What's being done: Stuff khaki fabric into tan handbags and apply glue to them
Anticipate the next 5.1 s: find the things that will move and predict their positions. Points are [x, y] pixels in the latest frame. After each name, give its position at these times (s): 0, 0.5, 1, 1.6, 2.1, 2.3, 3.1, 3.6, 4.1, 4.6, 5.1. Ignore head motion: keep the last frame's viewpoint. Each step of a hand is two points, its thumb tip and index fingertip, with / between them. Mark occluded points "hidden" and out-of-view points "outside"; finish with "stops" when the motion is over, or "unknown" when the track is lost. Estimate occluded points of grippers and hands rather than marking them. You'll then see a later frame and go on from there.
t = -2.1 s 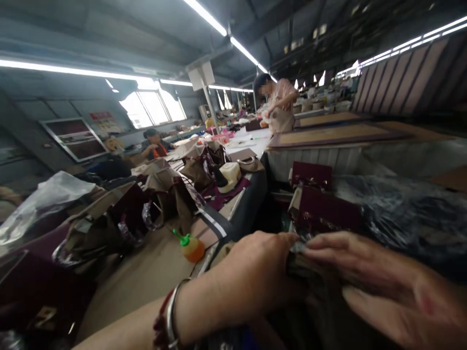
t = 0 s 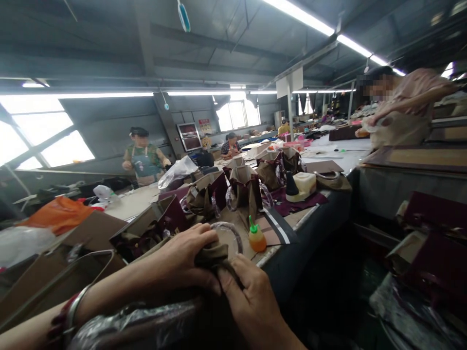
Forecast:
tan handbag with khaki lining: [190, 306] [190, 300] [190, 295] [192, 310] [194, 293] [197, 284] [202, 300] [200, 296] [201, 296] stops
glue bottle with green nozzle: [257, 240] [257, 240] [257, 240] [257, 240] [257, 240] [253, 235] [274, 263] [269, 251] [261, 245] stops

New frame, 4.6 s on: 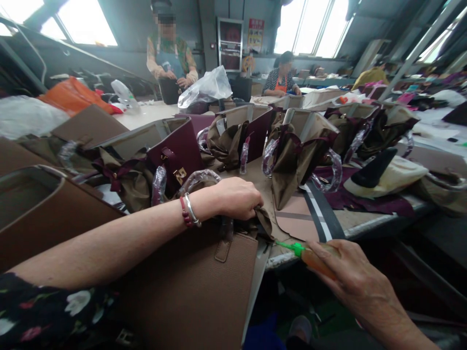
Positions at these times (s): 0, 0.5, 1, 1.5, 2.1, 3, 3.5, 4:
tan handbag with khaki lining: [201, 277] [203, 276] [202, 275] [200, 280] [198, 288] [238, 256] [235, 257] [237, 266]
glue bottle with green nozzle: [318, 260] [318, 260] [312, 274] [306, 290] [310, 326] [364, 318] [340, 304] [326, 310]
left hand: [251, 209]/[251, 211] [251, 209]/[250, 211] [251, 209]/[251, 211] [251, 210]/[251, 211] [252, 210]/[254, 210] [277, 188]/[270, 189] [275, 191]/[269, 192] [274, 199]/[264, 200]
right hand: [320, 265]/[310, 246] [320, 265]/[310, 246] [316, 276]/[303, 259] [313, 296]/[297, 276] [312, 340]/[298, 307] [346, 320]/[348, 280] [336, 310]/[328, 280] [322, 314]/[315, 288]

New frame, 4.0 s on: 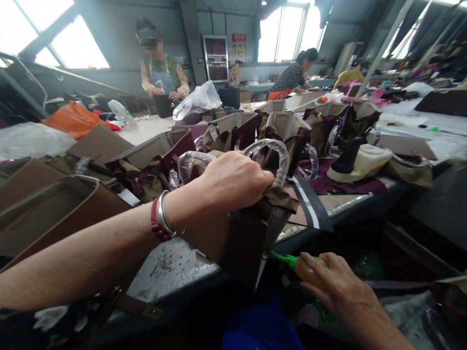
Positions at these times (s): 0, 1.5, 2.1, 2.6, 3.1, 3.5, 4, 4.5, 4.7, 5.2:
tan handbag with khaki lining: [233, 233] [272, 211] [268, 219] [265, 220] [258, 225] [245, 236] [243, 240] [240, 241] stops
glue bottle with green nozzle: [310, 269] [332, 260] [317, 263] [307, 273] [303, 273] [308, 261] [305, 257] [300, 271] [298, 274] [300, 278]
left hand: [256, 182]/[250, 185] [277, 175]/[274, 178] [267, 183]/[263, 188] [262, 190]/[257, 195] [249, 206]/[246, 209] [234, 218]/[236, 221] [228, 224]/[231, 227] [225, 228]/[227, 231] [223, 229]/[226, 232] [213, 246]/[221, 246]
right hand: [309, 275]/[303, 256] [326, 267]/[327, 244] [315, 270]/[315, 251] [306, 281]/[305, 260] [304, 281]/[302, 258] [306, 271]/[307, 250] [305, 264]/[303, 245] [296, 279]/[295, 256] [296, 282]/[294, 259] [300, 289]/[297, 265]

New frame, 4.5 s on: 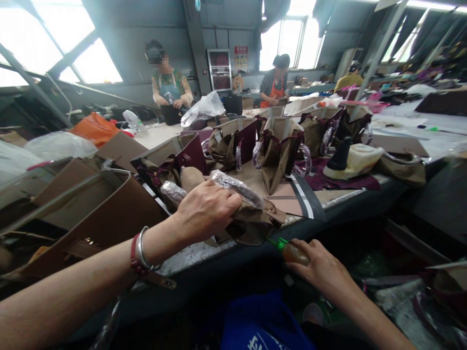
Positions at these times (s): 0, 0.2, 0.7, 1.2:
glue bottle with green nozzle: [295, 254] [293, 256] [295, 260] [292, 270]
left hand: [228, 206]/[230, 208] [227, 207]/[228, 210] [219, 218]/[225, 220] [223, 223]/[233, 220]
right hand: [292, 261]/[291, 242] [291, 263]/[290, 244] [294, 268]/[292, 249] [291, 278]/[288, 258]

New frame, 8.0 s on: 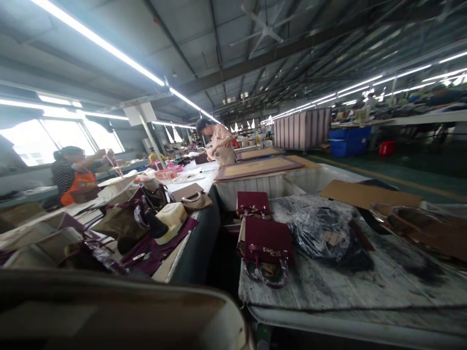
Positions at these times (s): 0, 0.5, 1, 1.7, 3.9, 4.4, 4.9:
tan handbag with khaki lining: hidden [267, 257] [281, 199] [290, 180] [287, 197] stops
tan handbag with khaki lining: [427, 236] [427, 236] [427, 236] [427, 236] hidden hidden outside

